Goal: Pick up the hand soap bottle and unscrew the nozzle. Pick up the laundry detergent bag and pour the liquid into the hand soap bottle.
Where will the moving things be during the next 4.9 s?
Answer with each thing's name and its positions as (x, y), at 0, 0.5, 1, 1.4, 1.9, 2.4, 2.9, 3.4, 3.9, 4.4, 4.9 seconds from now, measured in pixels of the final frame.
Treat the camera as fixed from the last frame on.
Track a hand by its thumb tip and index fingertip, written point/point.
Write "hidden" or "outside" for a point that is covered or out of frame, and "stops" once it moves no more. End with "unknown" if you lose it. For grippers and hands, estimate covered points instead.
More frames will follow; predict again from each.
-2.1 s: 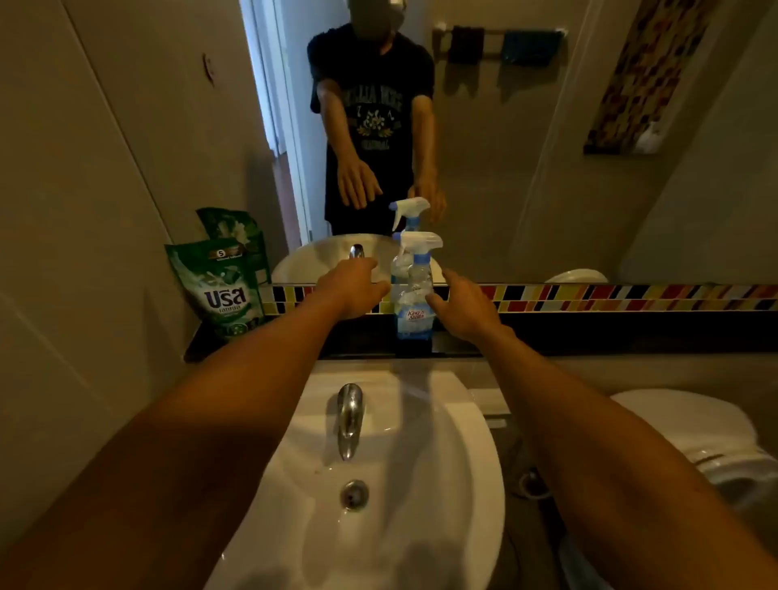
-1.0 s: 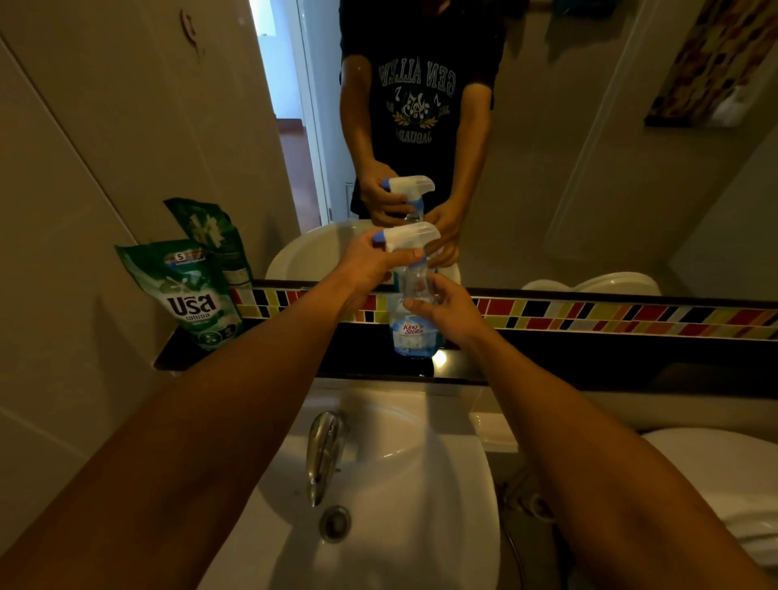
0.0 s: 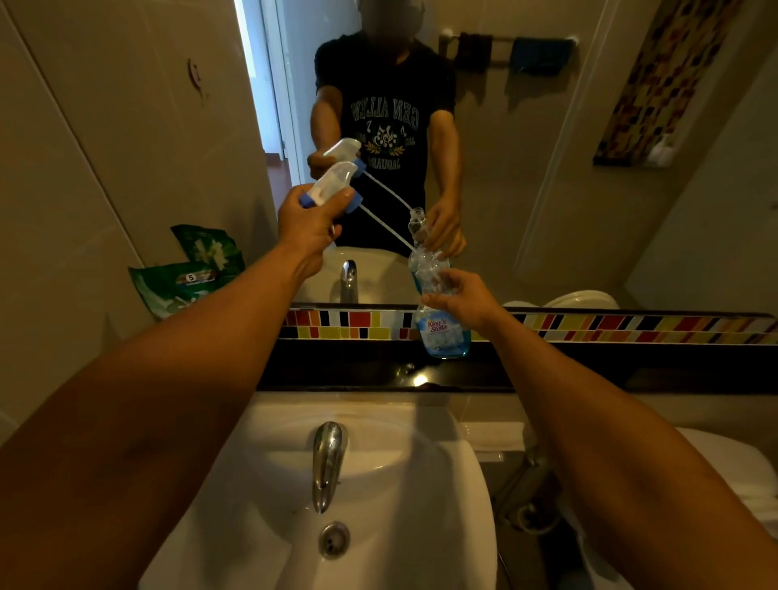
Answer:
clear plastic bottle with blue label: (441, 313) (438, 318) (440, 319) (445, 318) (435, 317) (428, 325) (413, 332) (398, 329) (399, 331) (396, 324) (401, 324)
white and blue spray nozzle with tube: (336, 186) (298, 186) (296, 187) (276, 190) (274, 270) (295, 328) (300, 344) (311, 350) stops
left hand: (348, 193)/(331, 188) (312, 189)/(292, 185) (310, 189)/(292, 185) (289, 191)/(276, 194) (284, 270)/(281, 269) (298, 332)/(294, 329) (305, 344)/(298, 353) (315, 348)/(306, 359) (319, 347)/(299, 359) (294, 348)/(282, 340) (206, 351)/(193, 330)
right hand: (426, 299)/(431, 278) (422, 306)/(430, 289) (424, 305)/(432, 288) (430, 301)/(438, 286) (427, 301)/(437, 288) (425, 312)/(430, 298) (410, 317)/(413, 302) (393, 316)/(400, 298) (393, 322)/(402, 296) (400, 324)/(408, 308) (292, 331)/(294, 305)

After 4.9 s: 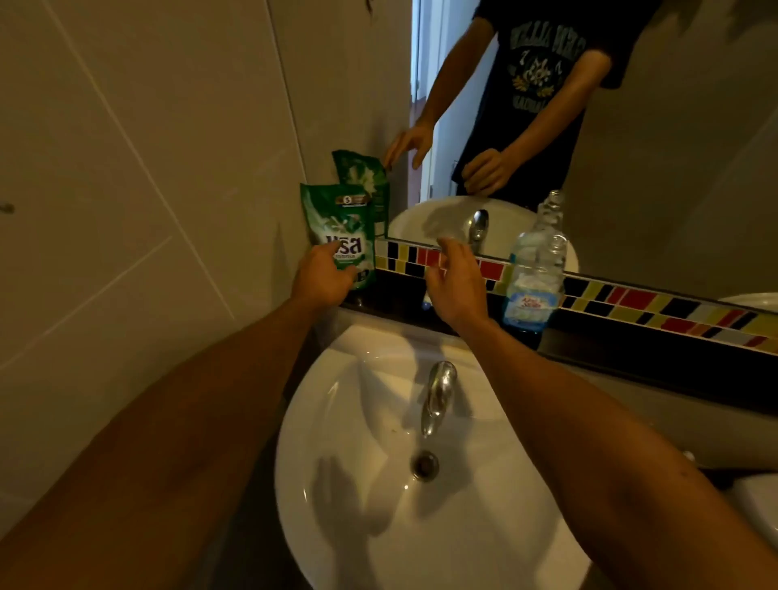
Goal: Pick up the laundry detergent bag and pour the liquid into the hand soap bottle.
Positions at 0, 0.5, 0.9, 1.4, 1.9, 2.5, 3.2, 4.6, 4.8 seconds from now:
green laundry detergent pouch: (340, 235) (343, 236) (349, 239) (353, 233) (410, 208) (499, 244) (494, 255) (484, 239) (482, 238)
left hand: (355, 269)/(346, 248) (319, 229)/(307, 213) (309, 225)/(312, 224) (315, 210)/(318, 214) (370, 174)/(373, 178) (470, 201)/(474, 206) (483, 203)/(482, 208) (501, 179)/(492, 188) (501, 177)/(493, 185)
right hand: (433, 265)/(438, 241) (377, 233)/(377, 217) (373, 252)/(369, 243) (380, 254)/(376, 258) (439, 240)/(431, 241) (524, 282)/(515, 289) (526, 273)/(514, 273) (507, 268)/(496, 269) (505, 268)/(493, 266)

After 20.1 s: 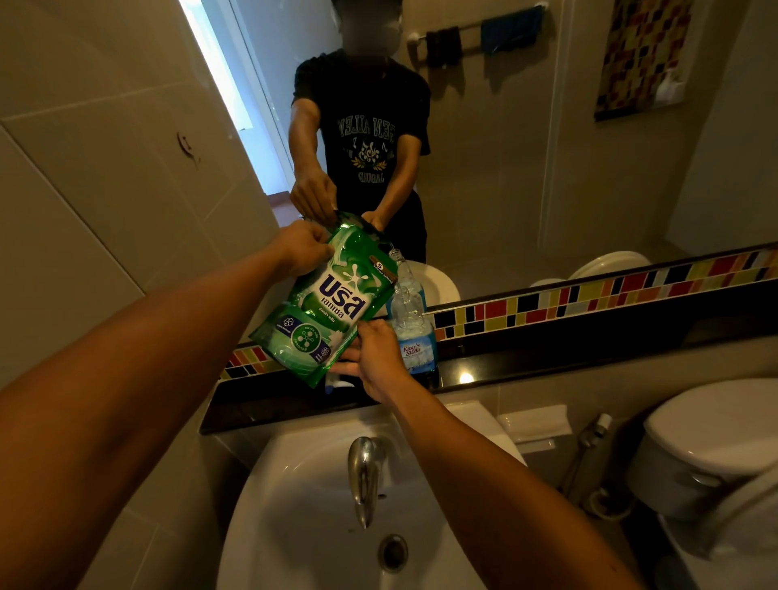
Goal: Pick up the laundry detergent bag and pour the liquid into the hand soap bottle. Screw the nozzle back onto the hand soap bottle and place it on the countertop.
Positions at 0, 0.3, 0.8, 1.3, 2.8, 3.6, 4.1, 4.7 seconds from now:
green laundry detergent pouch: (334, 300) (335, 301) (340, 307) (342, 314) (228, 357) (220, 356) stops
left hand: (330, 247)/(327, 252) (330, 247)/(328, 252) (330, 252)/(330, 259) (308, 276)/(313, 281) (184, 351)/(186, 349) (247, 379)/(243, 379) (324, 361)/(314, 363) (341, 377)/(328, 377)
right hand: (353, 322)/(346, 323) (354, 322)/(347, 322) (359, 327)/(352, 328) (371, 325)/(363, 330) (263, 345)/(260, 349) (307, 362)/(308, 356) (399, 336)/(429, 318) (398, 325)/(404, 307)

